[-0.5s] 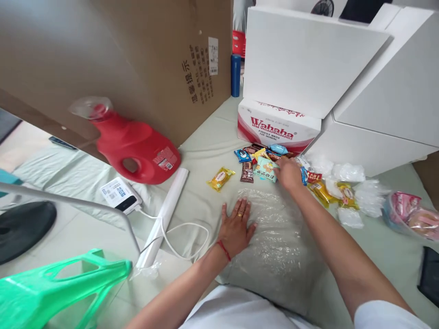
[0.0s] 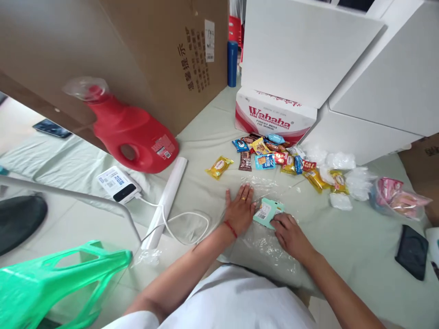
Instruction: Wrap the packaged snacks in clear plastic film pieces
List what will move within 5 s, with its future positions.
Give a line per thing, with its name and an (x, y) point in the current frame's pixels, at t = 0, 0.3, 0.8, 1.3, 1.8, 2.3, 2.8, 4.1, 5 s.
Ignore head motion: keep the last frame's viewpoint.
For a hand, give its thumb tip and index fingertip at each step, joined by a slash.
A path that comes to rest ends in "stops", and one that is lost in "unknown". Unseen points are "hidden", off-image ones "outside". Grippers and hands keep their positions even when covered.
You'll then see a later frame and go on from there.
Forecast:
clear plastic film sheet: (269, 228) (269, 228) (269, 228) (269, 228) (269, 228) (269, 228) (269, 228) (269, 228) (265, 212)
dark brown snack packet: (246, 161) (246, 161) (243, 158) (296, 193) (268, 210) (269, 208) (268, 219) (263, 213) (269, 211)
left hand: (255, 203)/(254, 190) (247, 207)/(246, 191) (247, 207)/(245, 190) (248, 207)/(246, 191) (248, 207)/(246, 191) (247, 207)/(245, 191) (247, 207)/(246, 191) (239, 205)/(238, 190) (232, 209)/(234, 210)
right hand: (278, 230)/(269, 225) (281, 232)/(274, 227) (237, 161)/(248, 160) (294, 200)/(296, 189) (273, 224)/(272, 205) (276, 216)/(270, 207) (270, 224)/(268, 206) (266, 219)/(259, 211) (300, 215)/(298, 217)

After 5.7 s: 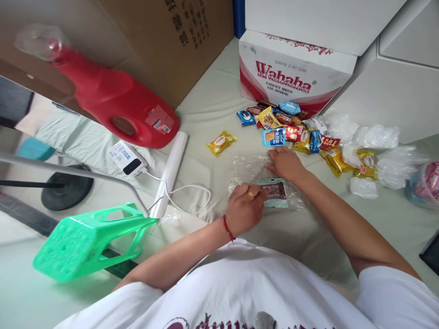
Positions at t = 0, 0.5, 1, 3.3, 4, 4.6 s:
clear plastic film sheet: (264, 183) (256, 188) (269, 196) outside outside outside
mint green snack packet: (274, 193) (269, 200) (267, 198) outside outside outside
clear plastic film sheet: (350, 155) (350, 155) (350, 155) (350, 155) (350, 155) (286, 209)
left hand: (261, 200)/(268, 193) (259, 200)/(264, 197) (238, 175)/(234, 168) (234, 213)/(239, 210) (234, 214)/(240, 211) (277, 204)/(271, 206)
right hand: (268, 164)/(269, 156) (272, 199)/(262, 197) (270, 210)/(256, 206) outside (360, 165)/(353, 162) (296, 214)/(298, 215)

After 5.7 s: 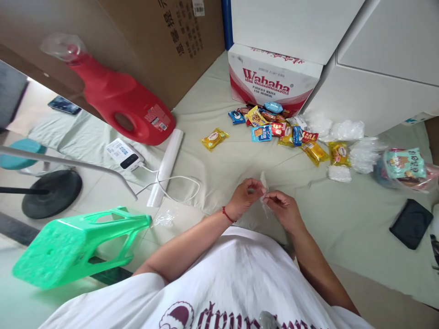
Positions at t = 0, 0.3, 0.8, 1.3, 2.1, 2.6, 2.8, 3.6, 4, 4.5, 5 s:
clear plastic film sheet: (265, 193) (268, 197) (266, 197) (281, 197) (271, 192) (270, 184) (271, 185) (265, 181) (275, 162) stops
left hand: (265, 188)/(259, 187) (263, 184)/(257, 187) (249, 180)/(244, 183) unknown
right hand: (264, 199)/(264, 199) (267, 199)/(267, 200) (287, 193)/(288, 193) (289, 193)/(286, 192) (301, 183)/(304, 185) (314, 181)/(305, 181) (293, 190)/(289, 190) (290, 174)/(295, 175) stops

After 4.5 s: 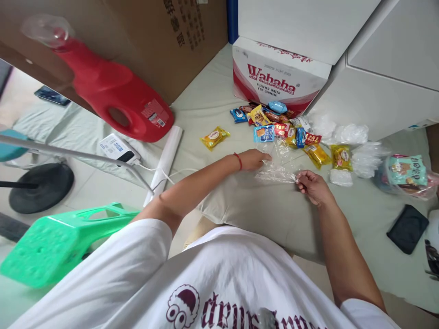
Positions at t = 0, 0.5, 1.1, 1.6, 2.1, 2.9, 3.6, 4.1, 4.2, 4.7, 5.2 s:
clear plastic film sheet: (279, 167) (279, 167) (277, 171) (280, 167) (278, 165) (273, 168) (271, 189) (277, 189) (279, 188) (276, 192) (273, 196)
left hand: (259, 165)/(270, 162) (262, 174)/(264, 170) (261, 178)/(271, 164) (262, 175)/(260, 177) (244, 183)/(244, 183) (244, 179)/(251, 179) (239, 179)/(234, 193) (240, 204)/(249, 191) (244, 199)/(248, 193) (243, 183)/(247, 190) (242, 193)/(239, 190)
right hand: (295, 178)/(298, 177) (295, 177)/(298, 177) (296, 178)/(299, 177) (298, 177)/(302, 177) (314, 168)/(315, 167) (301, 180)/(300, 179) (320, 191)/(312, 189) (309, 197)/(317, 191) (317, 196)/(325, 191) (260, 222)/(251, 217) (257, 236)/(247, 227)

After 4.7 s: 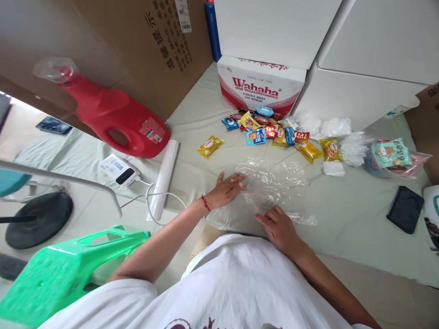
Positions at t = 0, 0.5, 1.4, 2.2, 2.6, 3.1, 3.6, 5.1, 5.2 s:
clear plastic film sheet: (274, 189) (272, 193) (266, 188) (264, 191) (265, 191) (267, 191) (268, 188) (263, 196) (263, 196)
light blue cracker packet: (256, 137) (256, 137) (256, 137) (256, 137) (256, 137) (256, 137) (256, 137) (263, 185) (263, 185)
left hand: (241, 184)/(247, 191) (242, 194)/(239, 192) (260, 183)/(263, 179) (255, 176)/(258, 166) (256, 175)/(258, 165) (255, 176)/(258, 166) (259, 177)/(261, 166) (246, 171)/(251, 160) (245, 171)/(249, 159)
right hand: (263, 220)/(253, 217) (261, 234)/(251, 226) (233, 215)/(230, 201) (289, 199)/(292, 202) (311, 208)/(307, 209) (303, 205)/(308, 211) (300, 212)/(304, 209) (266, 182)/(264, 178) (269, 171)/(268, 171)

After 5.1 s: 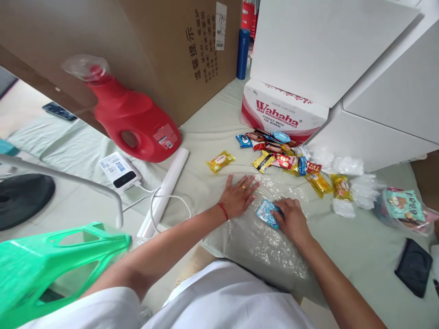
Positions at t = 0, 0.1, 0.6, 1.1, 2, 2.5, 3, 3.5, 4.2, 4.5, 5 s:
clear plastic film sheet: (269, 228) (269, 228) (269, 228) (269, 228) (269, 228) (269, 228) (269, 228) (269, 228) (269, 228) (269, 228) (267, 219)
light blue and white snack packet: (282, 137) (282, 137) (272, 135) (278, 135) (278, 135) (298, 155) (316, 194) stops
dark blue snack packet: (303, 165) (303, 165) (303, 165) (303, 165) (297, 156) (299, 161) (302, 166) (308, 167) (267, 210) stops
left hand: (254, 196)/(260, 184) (253, 195)/(258, 182) (253, 195)/(256, 183) (253, 195)/(256, 183) (253, 195)/(256, 182) (253, 195)/(257, 182) (252, 195)/(257, 182) (253, 195)/(256, 182) (254, 195)/(257, 182) (247, 188)/(250, 177) (230, 253)/(232, 251)
right hand: (273, 211)/(271, 205) (277, 200)/(275, 198) (277, 132)/(275, 134) (270, 199)/(267, 198) (292, 156)/(294, 148) (298, 164)/(300, 157) (332, 194)/(336, 191) (308, 171)/(310, 167) (268, 210)/(266, 197) (288, 231)/(283, 219) (296, 255)/(292, 258)

